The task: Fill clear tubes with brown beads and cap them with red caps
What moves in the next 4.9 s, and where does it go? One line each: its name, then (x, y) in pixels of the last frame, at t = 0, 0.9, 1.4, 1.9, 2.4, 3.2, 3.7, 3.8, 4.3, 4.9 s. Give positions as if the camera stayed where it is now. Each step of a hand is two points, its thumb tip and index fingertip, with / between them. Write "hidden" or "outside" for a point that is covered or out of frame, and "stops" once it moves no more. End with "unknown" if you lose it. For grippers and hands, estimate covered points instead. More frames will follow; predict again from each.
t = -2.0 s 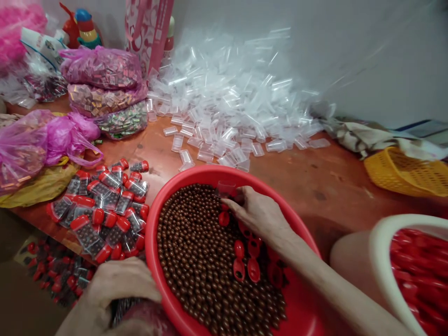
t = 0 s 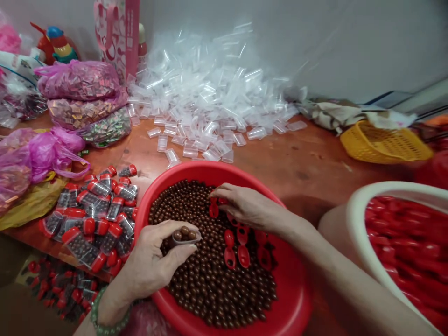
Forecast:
clear plastic tube: (182, 239) (181, 239) (178, 246) (177, 238) (175, 236) (174, 240) (171, 237) (170, 240) (175, 235) (172, 243)
red cap: (214, 207) (194, 218) (179, 249) (187, 232) (174, 232) (171, 235) (167, 232) (166, 233) (169, 225) (160, 228)
left hand: (195, 245)/(202, 237) (195, 251)/(196, 245) (199, 257)/(199, 253) (197, 250)/(196, 243) (193, 245)/(191, 245) (202, 253)/(192, 247) (189, 240)/(189, 241) (183, 234)/(188, 240) (184, 230)/(194, 230) (182, 235)/(196, 239)
right hand: (222, 203)/(209, 202) (199, 214)/(191, 215) (197, 246)/(189, 244) (206, 235)/(202, 231) (192, 239)/(186, 242) (190, 243)/(183, 248) (194, 243)/(176, 240) (196, 242)/(181, 229) (168, 268)/(170, 218) (171, 249)/(165, 217)

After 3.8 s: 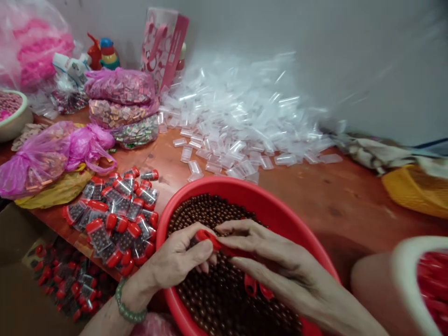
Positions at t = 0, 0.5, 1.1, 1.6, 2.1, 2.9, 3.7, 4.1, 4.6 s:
clear plastic tube: (200, 247) (204, 244) (203, 251) (163, 283) hidden hidden hidden hidden hidden
red cap: (207, 239) (206, 232) (200, 235) (168, 271) hidden hidden hidden hidden hidden
bunch of clear tubes: hidden hidden hidden hidden hidden (227, 158) (282, 137) (263, 204) (244, 214)
left hand: (219, 244)/(218, 252) (220, 241)/(223, 244) (219, 245)/(227, 252) (170, 276)/(181, 275) (179, 195)/(174, 180) (217, 176)/(214, 145) (267, 158)/(250, 108) (250, 225)/(250, 178) (229, 234)/(233, 203)
right hand: (231, 256)/(217, 239) (198, 275)/(204, 226) (198, 257)/(197, 224) (224, 279)/(232, 222) (271, 189)/(298, 160) (220, 176)/(232, 146) (268, 167)/(284, 120) (246, 234)/(240, 198) (240, 229)/(227, 219)

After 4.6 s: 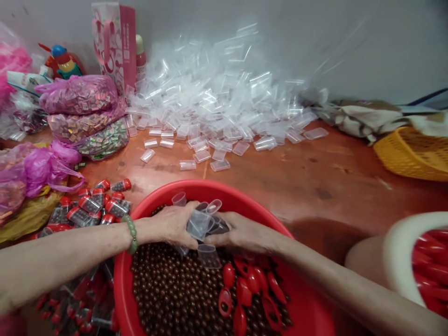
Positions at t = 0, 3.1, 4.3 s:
bunch of clear tubes: (203, 227) (201, 239) (201, 239)
bunch of clear tubes: hidden (224, 157) (219, 218)
left hand: (197, 247)/(204, 209) (199, 175)/(214, 168) (171, 149)/(177, 139)
right hand: (205, 241)/(195, 229) (202, 173)/(200, 170) (238, 218)/(225, 211)

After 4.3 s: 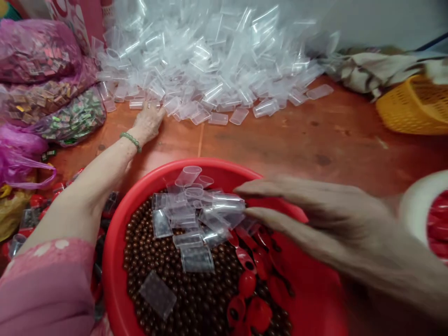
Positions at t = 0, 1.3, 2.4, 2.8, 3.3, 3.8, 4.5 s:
bunch of clear tubes: (223, 209) (213, 227) stops
clear plastic tube: (158, 295) (158, 295) (158, 295) (158, 295) (158, 295) outside outside
clear plastic tube: hidden hidden hidden hidden (152, 255) (153, 306) (161, 315)
left hand: (156, 125)/(162, 111) (179, 198)/(200, 192) (200, 207)/(203, 215) (200, 217)/(195, 214) (159, 294)/(171, 239) outside/(187, 308) outside/(194, 264)
right hand: (247, 206)/(230, 198) (172, 249)/(153, 235) (134, 236)/(128, 233) (146, 276)/(146, 267) outside/(174, 297) outside outside

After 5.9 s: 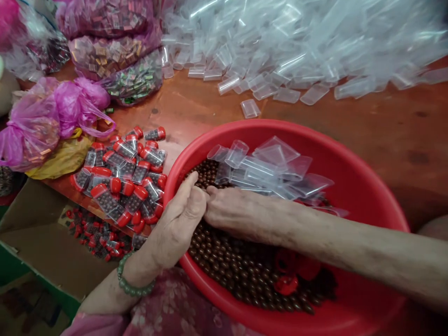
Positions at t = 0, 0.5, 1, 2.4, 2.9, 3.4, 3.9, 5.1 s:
clear plastic tube: hidden (210, 217) (210, 218) (217, 206) (224, 215) (207, 201) (226, 212) (229, 221)
red cap: hidden hidden hidden hidden hidden (311, 241) (295, 229) (299, 243)
left hand: (192, 189)/(199, 173) (211, 226)/(213, 185) (233, 234)/(237, 224) (236, 228)/(243, 196) (251, 240)/(259, 217) (233, 217)/(246, 202) (251, 225)/(256, 218) (276, 246)/(258, 228)
right hand: (210, 214)/(205, 216) (220, 239)/(198, 221) (237, 233)/(217, 222) (287, 227)/(271, 219) (239, 228)/(254, 225) (335, 224)/(310, 214) (287, 229)/(286, 233) (308, 233)/(300, 215)

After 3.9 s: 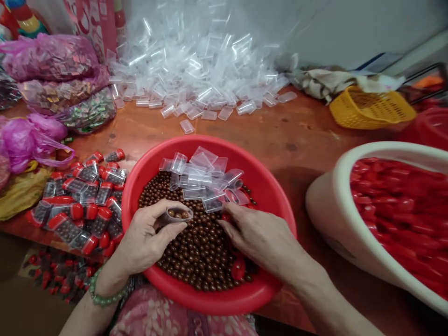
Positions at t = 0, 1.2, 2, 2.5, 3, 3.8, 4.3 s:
clear plastic tube: (175, 216) (174, 225) (169, 224) (168, 223) (171, 228) (181, 234) (180, 231)
red cap: (228, 217) (209, 226) (189, 228) (186, 227) (168, 217) (175, 226) (180, 220)
left hand: (186, 221)/(191, 215) (200, 233)/(193, 223) (194, 233)/(186, 224) (190, 231)/(184, 225) (199, 241)/(198, 236) (196, 249)/(189, 251) (200, 247)/(186, 249)
right hand: (225, 219)/(227, 222) (216, 217)/(211, 205) (199, 233)/(189, 222) (198, 231)/(184, 216) (183, 223)/(157, 209) (184, 224)/(161, 222) (187, 225)/(175, 216)

